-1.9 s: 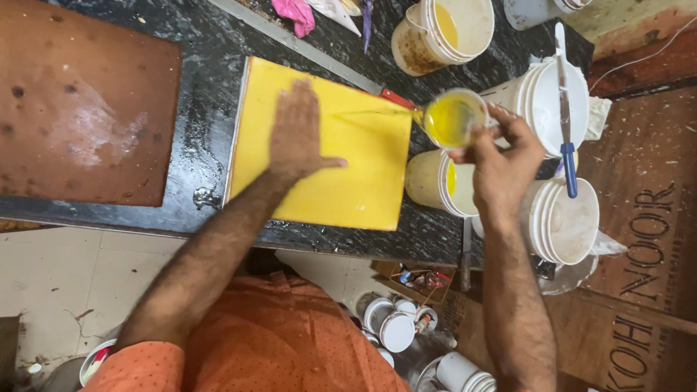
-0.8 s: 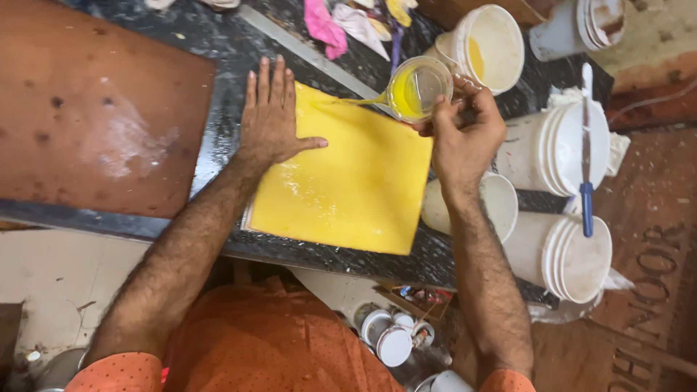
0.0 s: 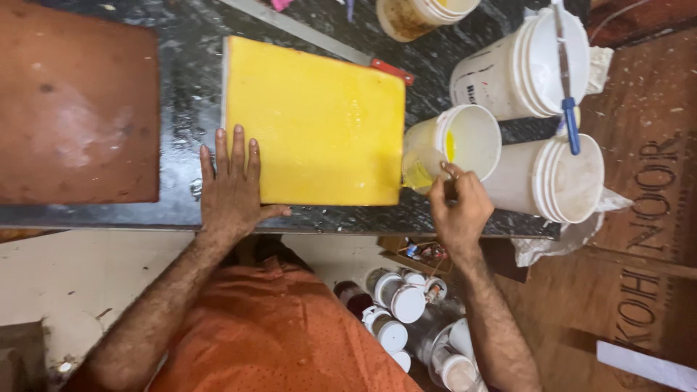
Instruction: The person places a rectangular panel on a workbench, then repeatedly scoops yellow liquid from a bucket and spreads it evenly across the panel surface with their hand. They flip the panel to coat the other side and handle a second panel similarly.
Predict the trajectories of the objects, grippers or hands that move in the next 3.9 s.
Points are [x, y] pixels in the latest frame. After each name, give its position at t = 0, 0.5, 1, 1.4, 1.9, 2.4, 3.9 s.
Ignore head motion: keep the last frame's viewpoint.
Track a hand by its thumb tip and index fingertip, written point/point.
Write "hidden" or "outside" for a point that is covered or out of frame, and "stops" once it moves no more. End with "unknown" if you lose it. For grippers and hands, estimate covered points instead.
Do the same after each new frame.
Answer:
clear plastic cup: [424, 170] [338, 187] [453, 201] [429, 194] [433, 191] [391, 190] hidden
left hand: [293, 211]/[254, 141] [302, 218]/[233, 164] [399, 254]/[402, 192] [319, 220]/[277, 158] [357, 236]/[358, 172] [179, 140]/[102, 87] [150, 130]/[83, 90]
right hand: [438, 175]/[446, 163] [359, 197]/[368, 185] [465, 208]/[476, 203] [443, 198]/[452, 191] [445, 201]/[455, 195] [410, 197]/[420, 188] [483, 158]/[489, 141]

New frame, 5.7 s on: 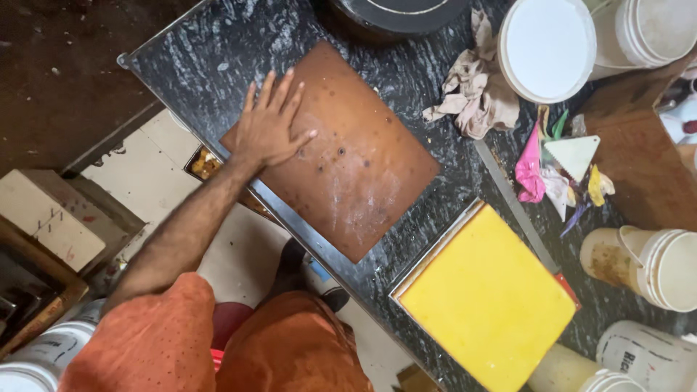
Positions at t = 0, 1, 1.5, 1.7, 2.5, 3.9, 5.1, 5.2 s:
large brown-topped sponge cake sheet: [332, 150] [332, 150] [332, 150] [332, 150] [332, 150] [346, 139] stops
left hand: [315, 131]/[299, 83] [383, 195]/[385, 142] [371, 202]/[371, 152] [366, 228]/[369, 183] [371, 263]/[362, 227] [309, 89]/[318, 72] [288, 95]/[288, 76] [294, 97]/[295, 86]
right hand: [611, 383]/[613, 370] outside outside outside outside [394, 186]/[403, 172] [392, 203]/[409, 205] [395, 199]/[407, 203]

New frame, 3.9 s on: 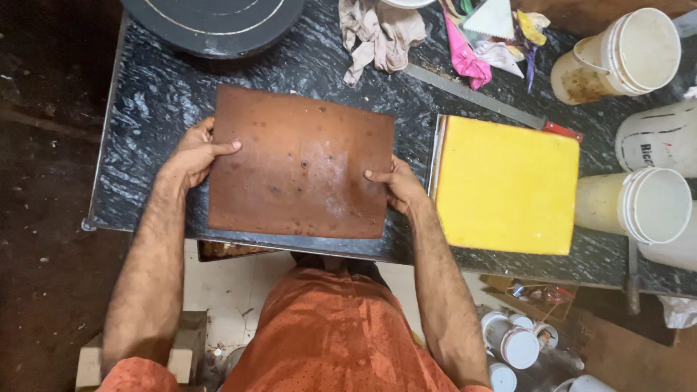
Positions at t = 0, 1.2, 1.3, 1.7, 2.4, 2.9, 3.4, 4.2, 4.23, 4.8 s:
large brown-topped sponge cake sheet: [302, 166] [303, 163] [305, 164] [304, 169] [415, 202] [523, 207] [521, 205] [512, 195] [513, 195] [529, 195]
left hand: [240, 147]/[236, 125] [227, 165]/[213, 147] [233, 164]/[226, 151] [235, 161]/[246, 144] [336, 203]/[341, 170] [432, 181]/[426, 171] [466, 195]/[440, 166] [452, 179]/[427, 151] [452, 179]/[427, 151] [465, 185]/[441, 153]
right hand: [369, 175]/[368, 157] [377, 188]/[391, 177] [377, 184]/[389, 177] [371, 182]/[367, 166] [492, 238]/[487, 202] [581, 233]/[575, 202] [570, 219]/[570, 195] [572, 224]/[585, 209] [572, 226]/[583, 211] [578, 234]/[577, 218]

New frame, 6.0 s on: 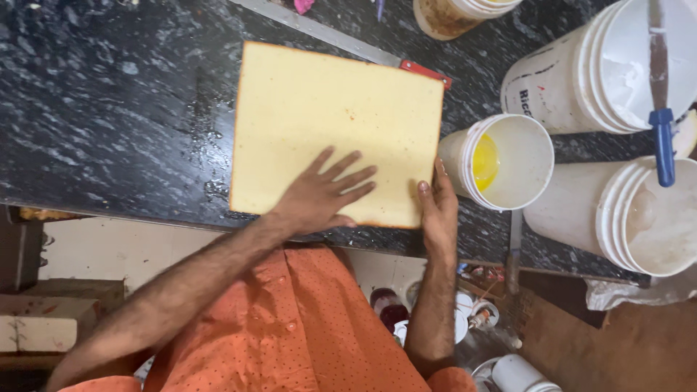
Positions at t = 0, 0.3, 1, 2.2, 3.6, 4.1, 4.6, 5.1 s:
large brown-topped sponge cake sheet: [337, 136] [334, 137] [334, 137] [249, 147] [48, 86] [56, 83] [56, 83] [75, 97]
left hand: [356, 228]/[375, 182] [269, 157]/[223, 109] [255, 123]/[259, 112] [138, 139]/[158, 107] [83, 77]/[23, 18] [146, 98]/[97, 44] [137, 167]/[139, 136] outside
right hand: [420, 182]/[434, 161] [417, 179]/[430, 163] [416, 168]/[412, 153] [355, 189]/[358, 150] [129, 144]/[136, 115] [238, 195]/[251, 174] [203, 180]/[218, 157] [180, 105]/[195, 103]

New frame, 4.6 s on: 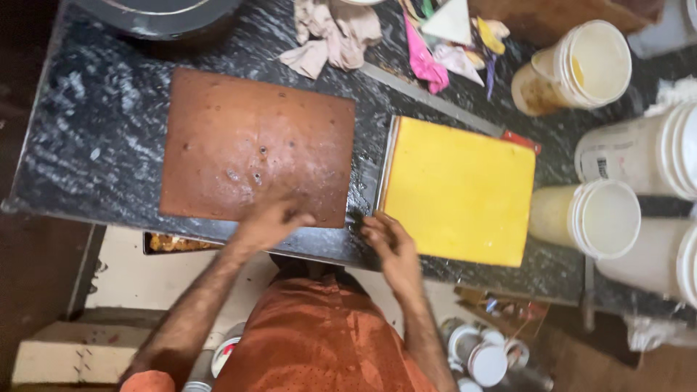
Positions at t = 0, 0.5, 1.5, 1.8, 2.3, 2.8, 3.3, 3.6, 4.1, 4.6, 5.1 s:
large brown-topped sponge cake sheet: [259, 148] [252, 158] [156, 151] [262, 221] stops
left hand: [308, 218]/[302, 191] [189, 131]/[162, 121] [244, 167]/[212, 126] [300, 205]/[263, 165] [279, 314]/[239, 312] outside outside outside outside outside outside
right hand: [373, 232]/[377, 212] [335, 167]/[340, 164] [312, 215]/[317, 196] [329, 264]/[325, 247] [381, 300]/[369, 289] [413, 345]/[404, 339] [394, 374]/[387, 369] [312, 359]/[300, 349] [384, 339]/[372, 340] outside outside

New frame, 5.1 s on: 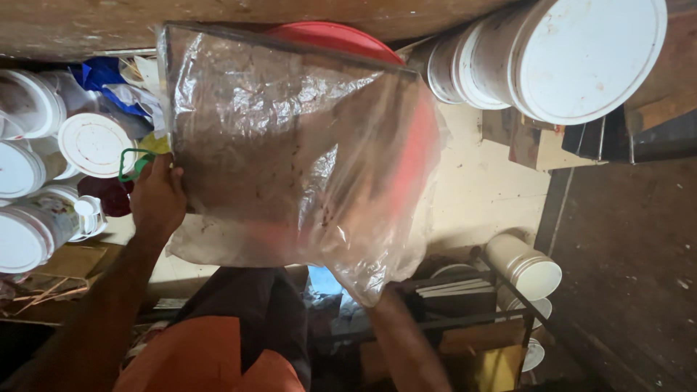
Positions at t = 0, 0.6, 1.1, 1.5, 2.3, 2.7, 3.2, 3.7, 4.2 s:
tray covered in clear plastic: [289, 142] [280, 142] [451, 50] [451, 50] [451, 50] [451, 50] [451, 50] [451, 50] hidden
narrow sponge cake strip: hidden [452, 191] [542, 207] [486, 248] [430, 188] [413, 145] [465, 169] [466, 268] [501, 306]
greasy brown paper sheet: hidden [451, 195] [552, 235] [524, 292] [348, 235] [353, 153] [200, 89] [356, 144] hidden
left hand: [176, 169]/[169, 156] [168, 190]/[151, 174] [427, 247]/[434, 228] [437, 222]/[446, 207] [210, 142]/[239, 133] [250, 84]/[286, 61] [84, 68]/[88, 77] [462, 217]/[477, 203] [511, 309]/[512, 303]
right hand: [332, 231]/[330, 204] [481, 209]/[487, 183] [545, 258]/[521, 224] [531, 276]/[502, 225] [477, 185]/[438, 151] [415, 144]/[407, 120] [491, 169]/[460, 145] [470, 303]/[478, 237] outside

